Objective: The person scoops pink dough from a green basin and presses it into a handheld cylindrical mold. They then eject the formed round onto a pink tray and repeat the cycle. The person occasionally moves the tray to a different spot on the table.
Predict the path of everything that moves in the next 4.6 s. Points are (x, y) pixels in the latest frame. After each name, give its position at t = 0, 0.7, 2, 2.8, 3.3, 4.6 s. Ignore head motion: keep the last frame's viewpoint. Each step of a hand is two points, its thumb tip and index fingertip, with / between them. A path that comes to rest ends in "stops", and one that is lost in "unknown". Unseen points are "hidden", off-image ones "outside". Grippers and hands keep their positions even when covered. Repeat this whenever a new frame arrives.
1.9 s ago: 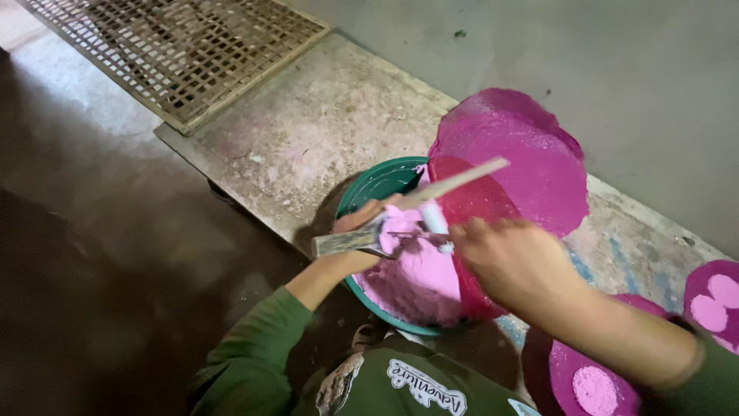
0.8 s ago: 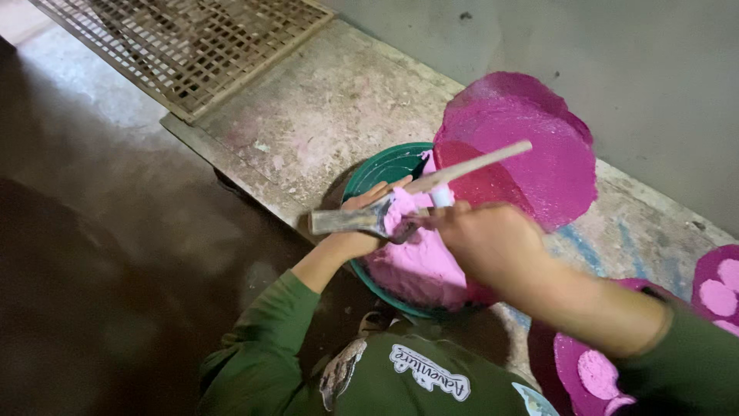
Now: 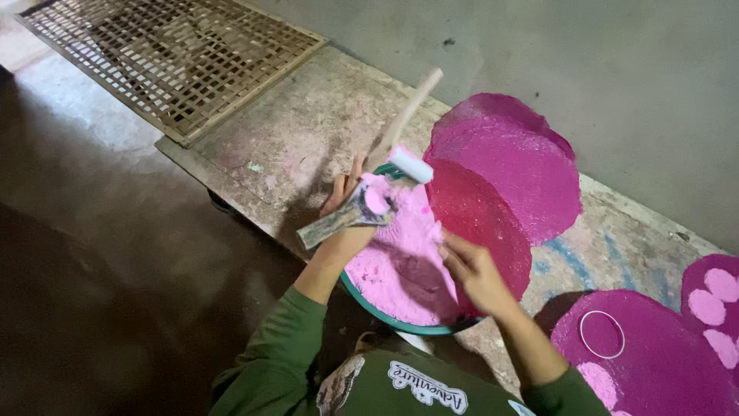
wooden dough press with brass cylinder: (372, 194) (351, 177) outside outside outside (611, 384)
wooden-handled dough knife: (436, 235) (410, 236) (407, 241) stops
white ring mold: (602, 334) (602, 334) (602, 334) (602, 334) (574, 366) (569, 379)
round magenta tray: (641, 358) (641, 358) (641, 358) (599, 385) (639, 403) (639, 403)
left hand: (383, 201)/(369, 162) (363, 196)/(330, 155) outside/(584, 405) (498, 355)/(502, 350) (533, 386)/(542, 373) (551, 280)/(567, 280)
right hand: (442, 257)/(434, 239) (431, 253)/(424, 236) outside outside outside outside

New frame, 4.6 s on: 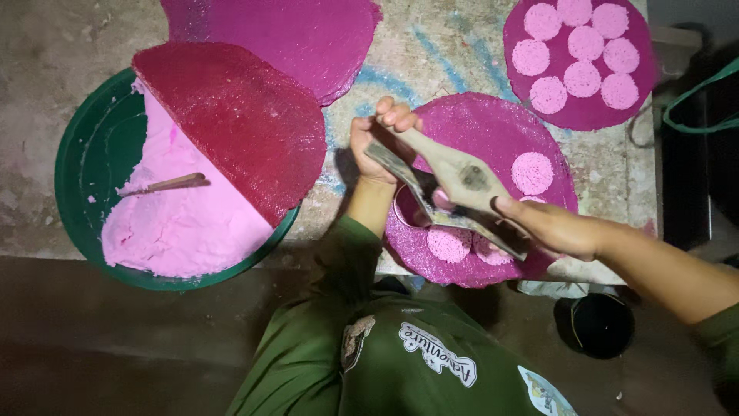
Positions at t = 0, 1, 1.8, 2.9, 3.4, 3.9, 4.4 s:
wooden dough press with brass cylinder: (453, 187) (430, 177) (437, 169) (634, 244) (509, 211) (475, 188) (483, 171)
white ring mold: (413, 208) (413, 208) (413, 208) (466, 189) (465, 196) (465, 205) (465, 205)
left hand: (367, 121)/(379, 113) (353, 94)/(366, 103) (362, 89)/(381, 94) (456, 212)/(481, 156) (432, 117)/(491, 119) (393, 113)/(413, 135) (410, 91)/(422, 115)
right hand: (502, 200)/(486, 235) (462, 204)/(468, 228) (470, 193)/(462, 185) (647, 313)/(596, 295) (543, 236)/(520, 256) (506, 206)/(511, 236) (505, 196)/(515, 197)

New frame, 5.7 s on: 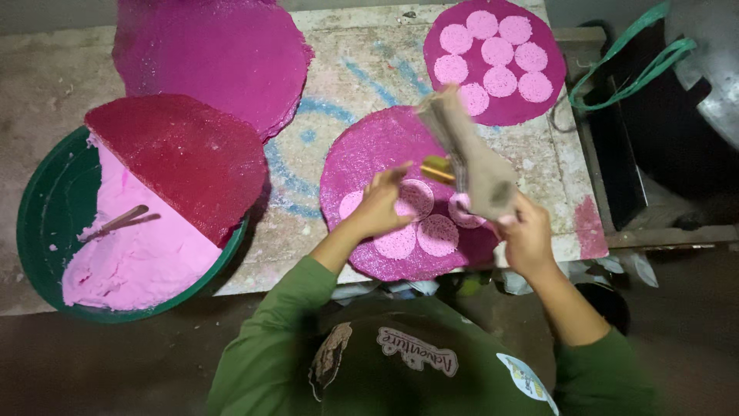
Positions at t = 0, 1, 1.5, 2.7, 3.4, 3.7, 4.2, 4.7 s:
wooden dough press with brass cylinder: (476, 171) (344, 294) (281, 317) (116, 216) (86, 241) (84, 237) (99, 219) (180, 212)
wooden-handled dough knife: (117, 222) (117, 222) (117, 222) hidden (171, 183) (178, 205) (181, 189) (148, 192)
white ring mold: (412, 200) (358, 142) stops
left hand: (414, 218)/(409, 159) (382, 315)/(403, 269) (235, 314)/(239, 294) (137, 212)/(82, 201) (112, 221)/(96, 227) (115, 220)/(87, 224) (116, 217)/(65, 202) (183, 215)/(185, 208)
right hand: (504, 217)/(491, 208) (404, 307)/(415, 262) (320, 314)/(332, 285) (134, 232)/(93, 229) (203, 171)/(192, 175) (205, 206)/(193, 200) (236, 176)/(232, 181) (181, 225)/(141, 222)

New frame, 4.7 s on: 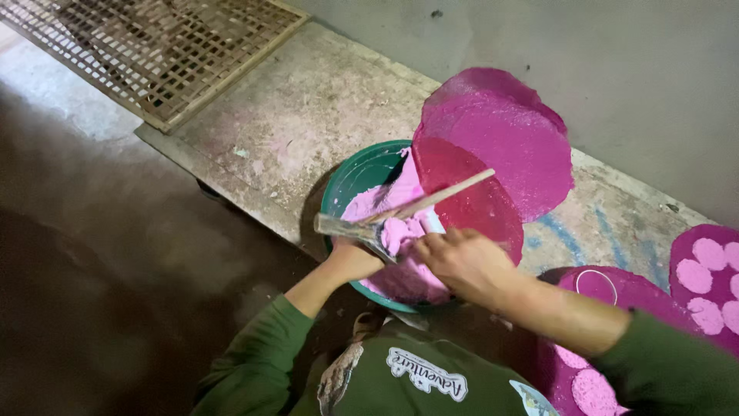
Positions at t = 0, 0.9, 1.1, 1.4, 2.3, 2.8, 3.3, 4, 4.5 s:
wooden dough press with brass cylinder: (390, 229) (370, 202) (380, 205) (359, 198) (324, 148) (516, 274) (539, 373) outside outside
wooden-handled dough knife: (428, 215) (420, 196) (421, 208) (423, 213) (400, 232) (393, 237) (385, 243) stops
round magenta tray: (624, 341) (624, 341) (624, 341) (624, 341) (624, 341) (624, 341) (624, 341) (588, 360) (609, 368)
left hand: (395, 234)/(391, 227) (373, 216)/(365, 175) (388, 208)/(389, 169) (370, 201)/(366, 174) (342, 166)/(319, 147) (475, 305)/(488, 288) (511, 396)/(532, 374) (524, 302)/(524, 297) (513, 330)/(499, 287)
right hand: (431, 254)/(407, 232) (501, 222)/(471, 192) (466, 223)/(455, 214) (461, 233)/(450, 215) (415, 247)/(405, 228) (628, 265)/(575, 195) (565, 413)/(580, 371) outside outside

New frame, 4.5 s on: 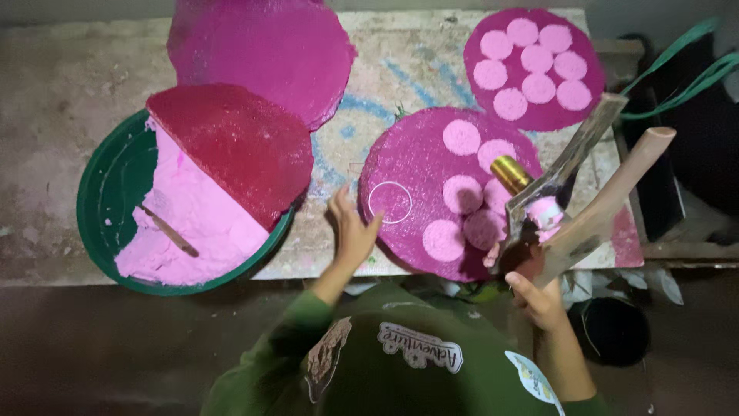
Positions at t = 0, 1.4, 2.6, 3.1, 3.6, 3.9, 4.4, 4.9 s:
wooden dough press with brass cylinder: (552, 217) (447, 198) (417, 188) (430, 180) (483, 170) (541, 210) (551, 220) (559, 230)
white ring mold: (390, 202) (390, 202) (390, 202) (390, 202) (412, 209) stops
left hand: (383, 211)/(350, 184) (357, 135)/(373, 140) (338, 135)/(352, 146) (350, 126)/(365, 137) (404, 219)/(403, 167) (395, 225)/(406, 197) (393, 188)/(403, 178) (408, 184)/(408, 178)
right hand: (510, 278)/(510, 248) (484, 200)/(488, 244) (445, 199)/(461, 229) (458, 193)/(476, 215) (522, 223)/(497, 219) (570, 262)/(528, 245) (574, 274)/(533, 258) (577, 286)/(536, 265)

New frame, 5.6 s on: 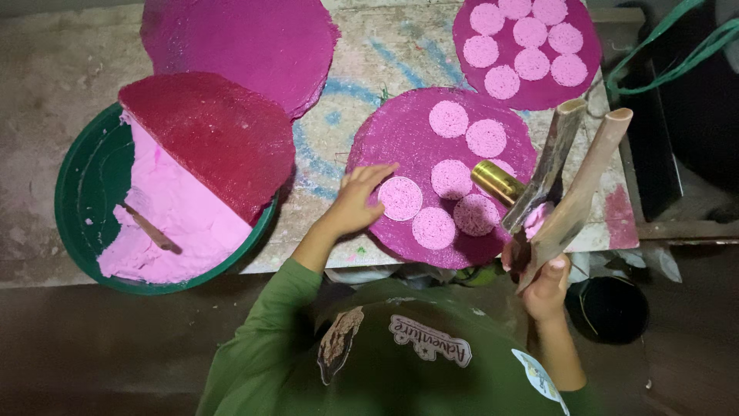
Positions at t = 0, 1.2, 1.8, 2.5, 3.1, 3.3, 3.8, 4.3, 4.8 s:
wooden dough press with brass cylinder: (546, 210) (547, 211) (547, 209) (538, 200) (546, 220) (545, 221) (448, 177) (419, 173) (411, 154)
white ring mold: (400, 198) (402, 196) (404, 181) (394, 177) (408, 188) stops
left hand: (383, 208)/(399, 165) (400, 192)/(399, 189) (405, 209)/(402, 143) (376, 210)/(341, 172) (414, 214)/(397, 159) (419, 213)/(403, 157) (350, 109)/(385, 121) (333, 127)/(358, 142) (325, 106)/(350, 125)
right hand: (564, 266)/(520, 249) (562, 267)/(521, 248) (562, 262)/(518, 243) (548, 258)/(509, 236) (556, 275)/(522, 247) (554, 277)/(518, 255) (485, 183)/(486, 221) (447, 178)/(461, 201) (438, 166)/(453, 174)

